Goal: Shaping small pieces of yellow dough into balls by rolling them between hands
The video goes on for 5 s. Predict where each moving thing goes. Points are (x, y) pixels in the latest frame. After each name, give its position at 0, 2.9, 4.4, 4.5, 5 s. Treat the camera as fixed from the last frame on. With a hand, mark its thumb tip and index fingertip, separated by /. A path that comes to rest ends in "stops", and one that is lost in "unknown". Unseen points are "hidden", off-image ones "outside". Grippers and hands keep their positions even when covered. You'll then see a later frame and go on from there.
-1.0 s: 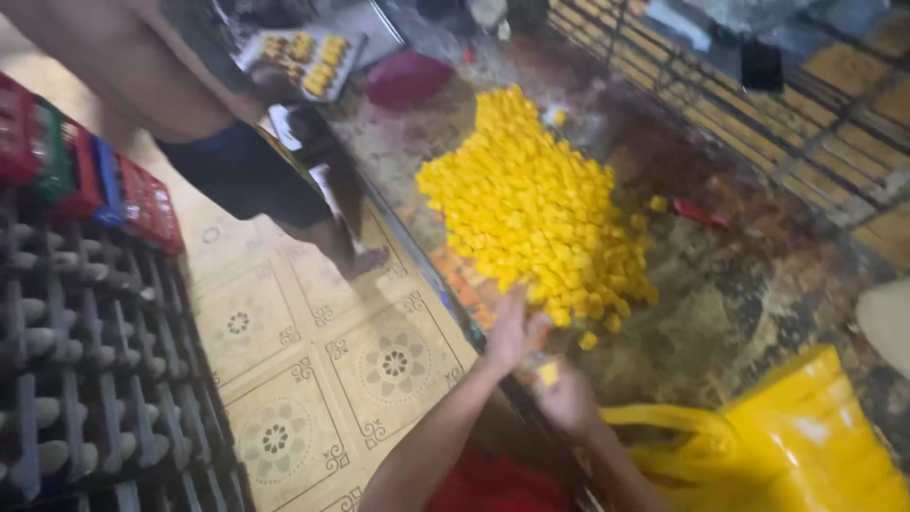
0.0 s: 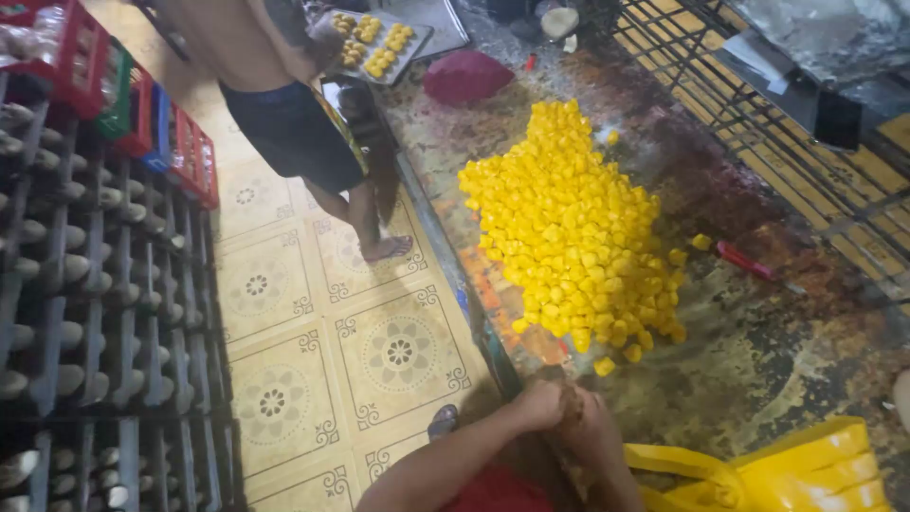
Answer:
yellow dough strip: (682, 464) (680, 487) (682, 486) (681, 480) (685, 491)
left hand: (566, 410)/(564, 412) (589, 418)/(588, 424) (598, 420)/(589, 418) (603, 411)/(588, 423) (591, 429)/(602, 426)
right hand: (556, 423)/(569, 390) (592, 427)/(587, 430) (575, 450)/(575, 429) (575, 448)/(584, 422) (575, 443)/(583, 415)

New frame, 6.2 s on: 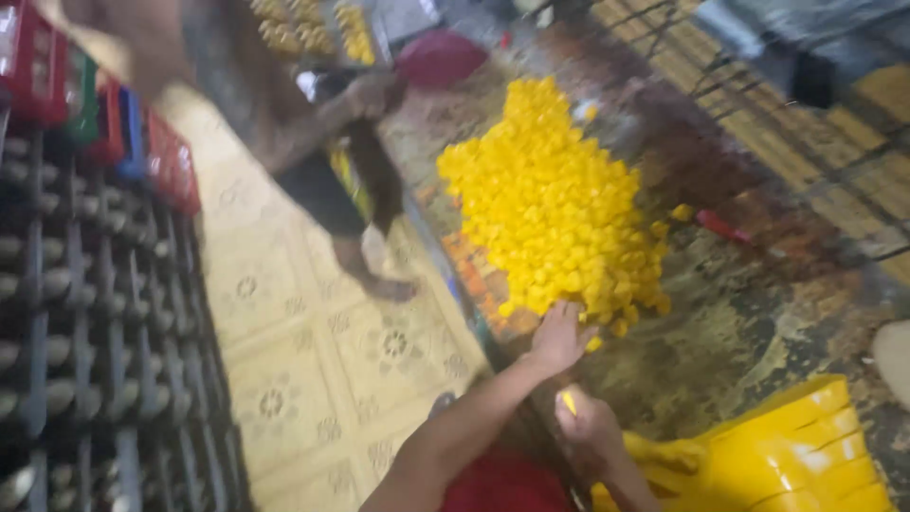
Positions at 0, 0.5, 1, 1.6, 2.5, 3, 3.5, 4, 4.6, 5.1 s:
yellow dough strip: (661, 454) (663, 451) (660, 453) (665, 452) (661, 451) (657, 451) (647, 449) hidden hidden (610, 465)
left hand: (595, 328)/(583, 316) (592, 374)/(576, 389) (578, 402)/(571, 406) (596, 387)/(597, 384) (600, 389)/(582, 403) (601, 386)/(607, 364) (611, 332)/(596, 331) (601, 385)/(584, 400) (599, 396)/(584, 407) (618, 357)/(616, 339)
right hand: (570, 414)/(572, 405) (572, 406)/(577, 408) (579, 414)/(578, 405) (590, 390)/(592, 378) (585, 416)/(587, 397) (589, 378)/(599, 357) (582, 409)/(583, 411) unknown

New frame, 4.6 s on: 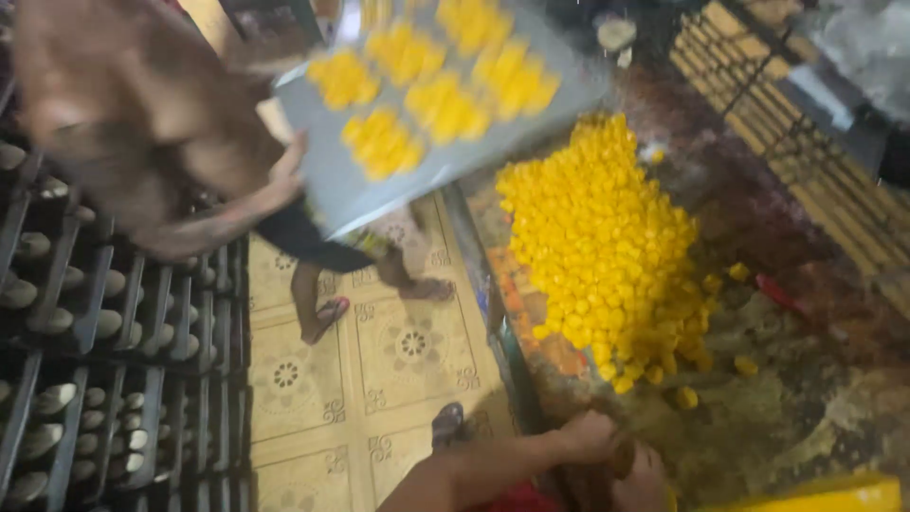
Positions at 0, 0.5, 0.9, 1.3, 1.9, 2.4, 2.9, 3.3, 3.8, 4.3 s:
yellow dough strip: hidden outside (663, 509) (613, 453) outside outside outside (632, 504) (589, 425) outside
left hand: (619, 445)/(601, 453) (647, 409)/(647, 390) (626, 444)/(614, 451) (631, 411)/(631, 404) (613, 450)/(610, 442) (605, 441)/(594, 441) (644, 404)/(644, 374) (613, 416)/(587, 427) (603, 434)/(598, 430) (624, 368)/(618, 343)
right hand: (617, 469)/(621, 442) (625, 443)/(645, 443) (612, 452)/(612, 444) (606, 467)/(608, 460) (595, 463)/(601, 466) (593, 458)/(608, 440) (615, 432)/(633, 422) (569, 442)/(587, 439) (566, 435)/(587, 416) (595, 425)/(601, 430)

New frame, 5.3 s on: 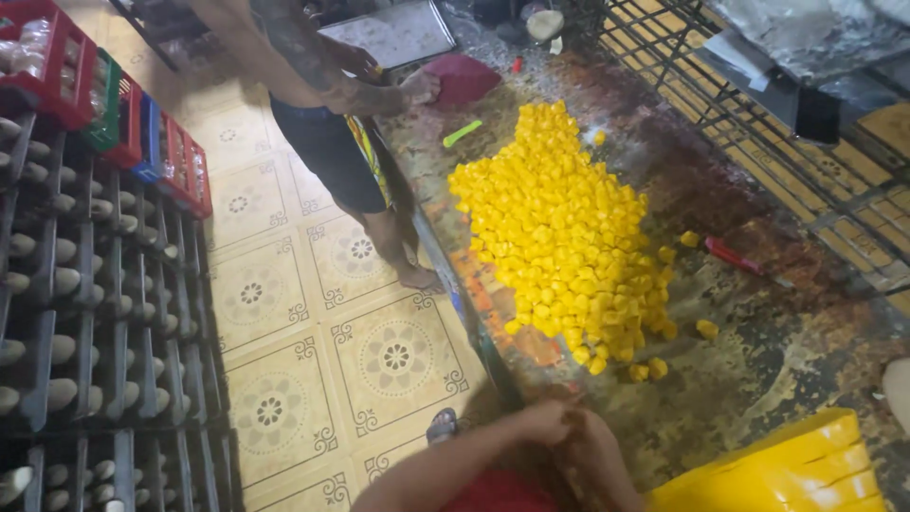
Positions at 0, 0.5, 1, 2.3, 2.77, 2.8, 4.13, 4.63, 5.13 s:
yellow dough strip: (597, 439) (592, 404) hidden hidden hidden hidden hidden hidden hidden
yellow dough strip: (746, 452) (746, 452) (746, 452) (746, 452) (746, 452) (746, 452) (721, 441) (621, 421) (613, 418)
left hand: (572, 424)/(572, 431) (592, 339)/(585, 310) (581, 387)/(559, 408) (526, 380)/(537, 350) (559, 295)/(575, 275) (566, 305)/(579, 286) (669, 438)/(683, 424) (539, 406)/(556, 374) (572, 399)/(583, 369)
right hand: (561, 438)/(560, 421) (576, 409)/(583, 397) (551, 414)/(564, 398) (514, 395)/(533, 388) (573, 454)/(585, 452) (577, 453)/(588, 451) (760, 455)/(780, 434) (661, 464)/(695, 457) (591, 485)/(604, 467)

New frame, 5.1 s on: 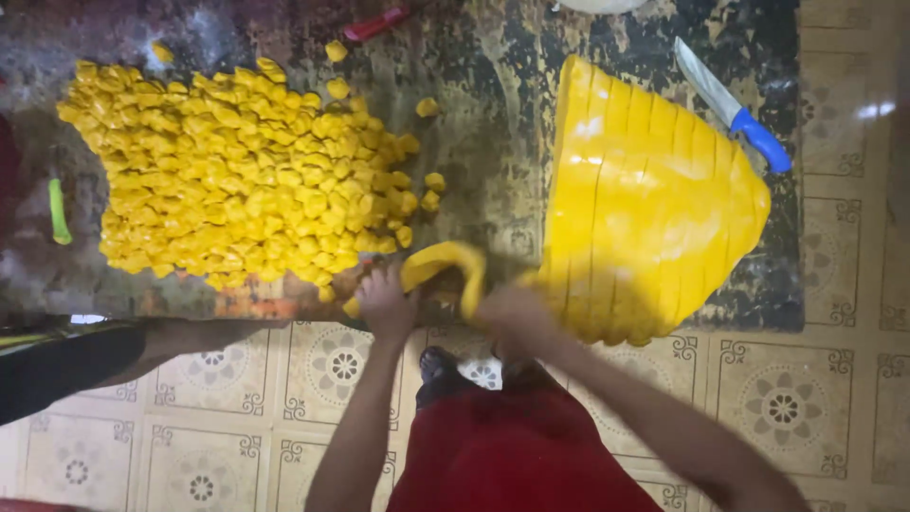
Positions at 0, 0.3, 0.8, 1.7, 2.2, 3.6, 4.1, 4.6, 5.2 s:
yellow dough strip: (458, 259) (472, 279) (546, 257) (459, 306) (546, 253) (522, 285) (465, 273) (472, 307) (483, 302)
left hand: (418, 291)/(395, 268) (436, 288)/(411, 284) (455, 329)/(445, 298) (425, 349)/(433, 352) (447, 337)/(464, 352) (446, 346)/(463, 361) (430, 323)/(402, 301) (434, 330)/(452, 341) (457, 326)/(471, 340)
right hand: (488, 327)/(481, 306) (549, 318)/(538, 274) (500, 302)/(487, 286) (457, 345)/(437, 328) (469, 359)/(483, 358) (471, 349)/(451, 324) (462, 313)/(456, 296) (470, 333)/(471, 321) (479, 339)/(468, 317)

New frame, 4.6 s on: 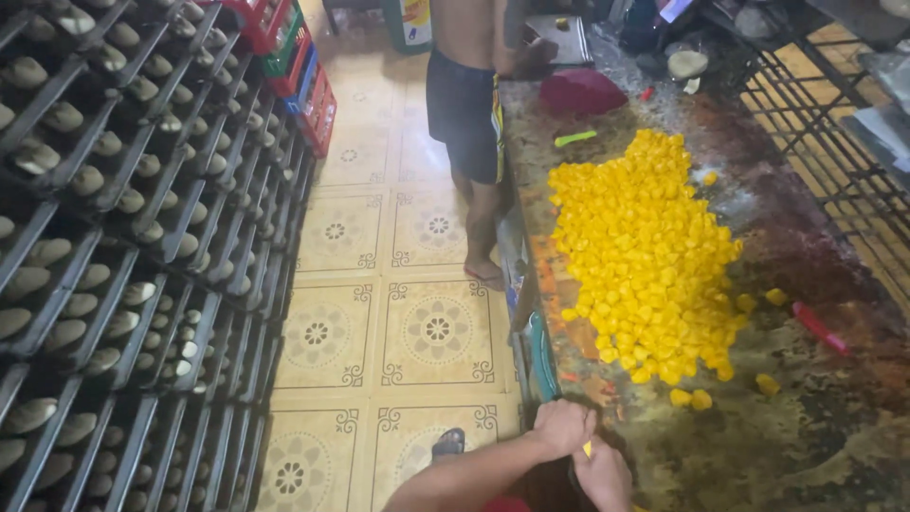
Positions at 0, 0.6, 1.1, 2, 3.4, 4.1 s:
yellow dough strip: (587, 449) (596, 462) (613, 453) (604, 475) (614, 494) (610, 507)
left hand: (594, 412)/(580, 431) (604, 434)/(582, 450) (609, 464)/(617, 430) (601, 463)/(591, 470) (625, 468)/(600, 476) (616, 498)/(604, 494)
right hand: (578, 449)/(584, 450) (575, 459)/(587, 446) (598, 455)/(614, 433) (592, 477)/(605, 451) (602, 484)/(614, 463) (593, 500)/(610, 474)

